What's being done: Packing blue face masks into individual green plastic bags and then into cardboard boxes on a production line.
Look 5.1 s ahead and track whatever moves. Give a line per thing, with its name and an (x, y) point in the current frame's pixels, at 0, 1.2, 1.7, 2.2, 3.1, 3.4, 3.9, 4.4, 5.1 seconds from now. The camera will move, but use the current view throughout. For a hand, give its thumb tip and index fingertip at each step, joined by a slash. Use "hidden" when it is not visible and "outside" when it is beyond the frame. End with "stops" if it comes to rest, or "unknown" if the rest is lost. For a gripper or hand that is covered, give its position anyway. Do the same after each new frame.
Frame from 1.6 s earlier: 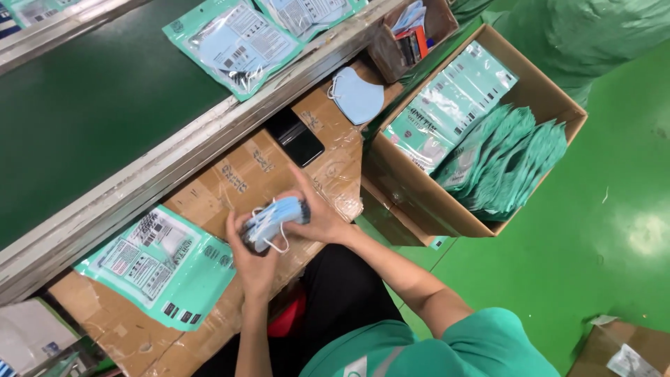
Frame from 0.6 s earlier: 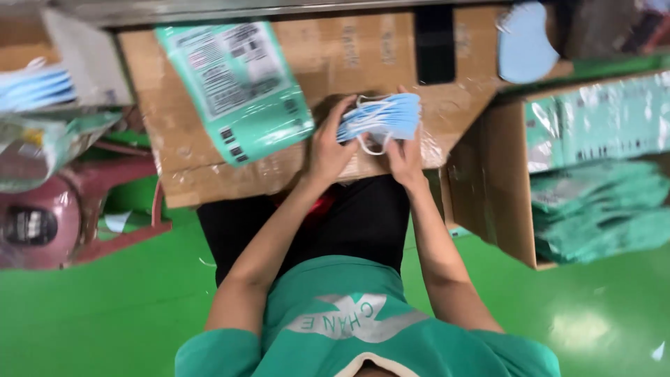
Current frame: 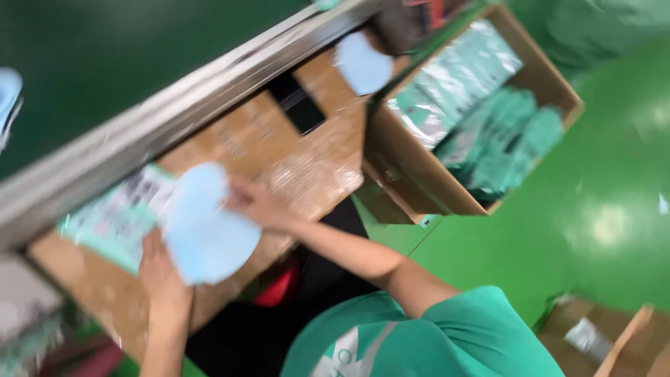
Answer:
stack of blue face masks: (209, 225) (205, 244) (238, 235) (240, 234) (198, 185) (193, 221) (227, 244) (248, 259) (223, 253)
green plastic mask bag: (126, 220) (131, 219) (167, 206) (180, 201) (191, 201) (181, 222) (218, 246) (241, 261) (216, 259)
left hand: (188, 246)/(180, 225) (194, 260)/(180, 239) (205, 242)/(192, 229) (232, 246)/(232, 236) (244, 229)/(235, 217) (254, 254)/(247, 244) (180, 264)/(167, 250) (201, 264)/(201, 257) (192, 262)/(174, 253)
right hand: (224, 206)/(226, 182) (208, 222)/(200, 207) (239, 218)/(229, 200) (239, 216)/(239, 191) (241, 216)/(240, 215) (250, 217)/(248, 188) (265, 198)/(258, 187) (250, 219)/(252, 216) (245, 211)/(245, 199)

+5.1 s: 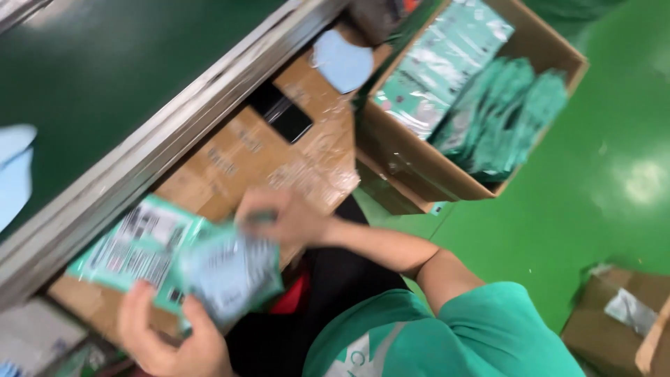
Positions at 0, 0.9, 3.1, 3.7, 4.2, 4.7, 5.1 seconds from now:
stack of blue face masks: hidden (6, 150) outside (268, 198) (274, 189) (268, 199) (275, 178)
left hand: (198, 285)/(180, 279) outside outside (252, 220)/(232, 191) (277, 210)/(245, 180) (278, 217)/(231, 195) (194, 259)/(186, 252)
right hand: (247, 229)/(246, 216) (251, 205)/(245, 204) (245, 208)/(240, 209) (275, 206)/(267, 174) (274, 213)/(287, 140) (281, 216)/(272, 184) (288, 172)/(280, 159)

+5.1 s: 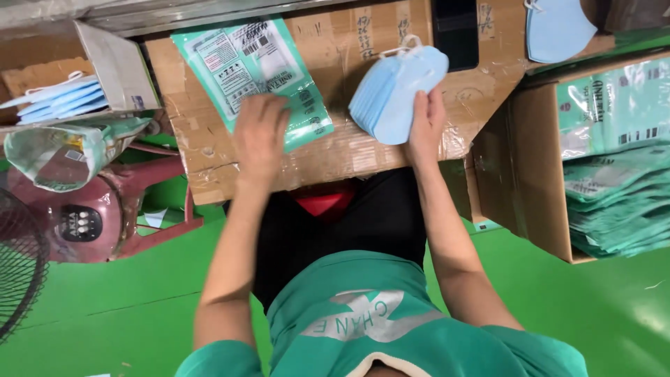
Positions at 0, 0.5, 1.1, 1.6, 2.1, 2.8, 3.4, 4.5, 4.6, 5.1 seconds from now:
stack of blue face masks: (398, 92) (324, 114) (354, 115) (370, 108) (308, 55) (356, 137) (366, 158) hidden hidden hidden
green plastic mask bag: (251, 79) (278, 64) (302, 50) (288, 60) (294, 75) (342, 132) (358, 156) hidden hidden hidden
stack of blue face masks: hidden hidden hidden hidden hidden hidden hidden outside outside (402, 72)
left hand: (289, 115)/(288, 103) (310, 109)/(306, 89) (335, 123)/(339, 122) (338, 129)/(321, 109) (333, 139)/(335, 121) (303, 132)/(305, 115) (334, 143)/(336, 133) outside outside (384, 100)/(370, 73)
right hand: (417, 95)/(416, 76) (337, 98)/(338, 79) (362, 107)/(374, 85) (376, 103)/(418, 65) (353, 118)/(346, 110) (418, 113)/(429, 91) (393, 125)/(395, 123) (374, 99)/(368, 92) (388, 92)/(385, 86) (407, 102)/(450, 54)

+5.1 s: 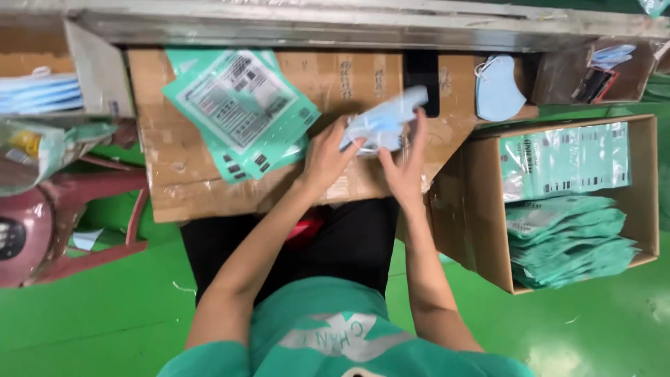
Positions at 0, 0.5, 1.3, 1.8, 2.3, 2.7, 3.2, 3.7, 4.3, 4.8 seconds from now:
stack of blue face masks: (382, 121) (385, 136) (395, 124) (305, 137) (315, 157) (329, 154) (310, 135) (322, 98) (320, 103) (344, 160)
green plastic mask bag: (241, 103) (241, 103) (240, 101) (244, 98) (277, 91) (312, 85) (266, 91) (298, 94) (313, 112) (340, 154)
left hand: (363, 144)/(353, 118) (377, 170)/(367, 105) (275, 145)/(277, 130) (283, 135)/(281, 119) (316, 147)/(310, 146) (301, 148)/(250, 115) (298, 145)/(291, 134) (329, 157)/(329, 150) (347, 184)/(354, 168) (346, 173)/(352, 155)
right hand: (383, 148)/(425, 113) (376, 154)/(429, 100) (409, 135)/(413, 121) (321, 122)/(330, 103) (322, 146)/(331, 132) (348, 138)/(351, 127) (341, 151)/(334, 137) (350, 143)/(338, 134) (369, 142)/(353, 138) (361, 177)/(361, 167)

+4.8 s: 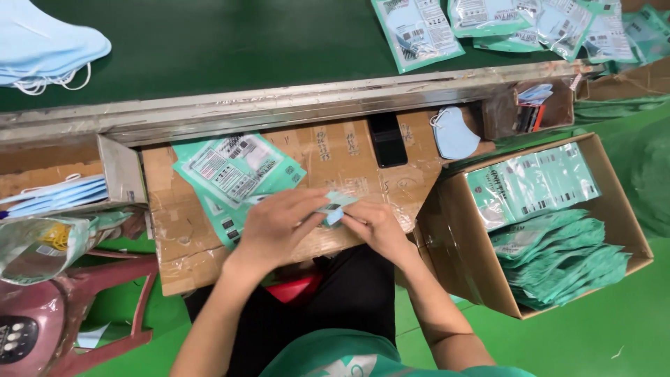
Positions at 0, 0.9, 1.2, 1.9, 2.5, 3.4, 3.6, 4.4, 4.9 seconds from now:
stack of blue face masks: (333, 213) (330, 227) (319, 235) (315, 234) (562, 57) stops
green plastic mask bag: (327, 206) (332, 222) (322, 229) (317, 225) (553, 55) stops
stack of blue face masks: (47, 44) (47, 44) (47, 44) (47, 44) (143, 39) (383, 175) (385, 185) (353, 195) (354, 177)
left hand: (323, 217)/(325, 201) (298, 214)/(298, 203) (301, 217)/(300, 211) (307, 222)/(303, 215) (160, 75)/(146, 36) (345, 209)/(335, 181) (348, 214)/(337, 169) (348, 218)/(327, 178) (269, 192)/(267, 182)
right hand: (342, 221)/(340, 211) (376, 189)/(377, 187) (351, 196)/(353, 200) (328, 215)/(326, 209) (377, 145)/(370, 129) (364, 201)/(401, 156) (363, 207)/(392, 160) (344, 213)/(363, 175) (362, 183)/(379, 171)

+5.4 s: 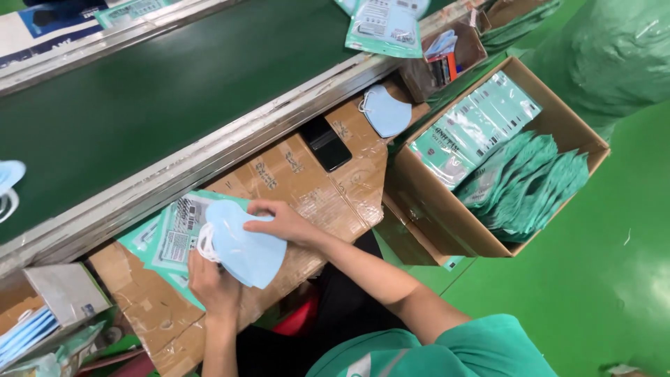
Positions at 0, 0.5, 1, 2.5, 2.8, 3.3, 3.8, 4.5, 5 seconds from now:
stack of blue face masks: (243, 243) (259, 253) (253, 245) (267, 277) (263, 283) (256, 282) (346, 26) stops
green plastic mask bag: (183, 230) (207, 229) (210, 230) (266, 272) (259, 279) (249, 281) (344, 32) stops
pile of empty green bags: (162, 249) (162, 249) (162, 249) (162, 249) (162, 249) (162, 249) (162, 249) (169, 262) (182, 259)
left hand: (231, 248)/(215, 232) (259, 262)/(252, 258) (248, 259)/(232, 254) (223, 281)/(215, 274) (233, 281)/(228, 276) (237, 277)/(229, 276) (201, 297)/(188, 287) (173, 274)/(139, 273) (176, 272)/(130, 271)
right hand: (247, 225)/(243, 207) (260, 240)/(259, 225) (266, 234)/(274, 204) (288, 214)/(290, 216) (280, 232)/(280, 232) (273, 253)/(266, 242) (318, 121)/(307, 113) (231, 244)/(231, 211) (207, 236)/(203, 198)

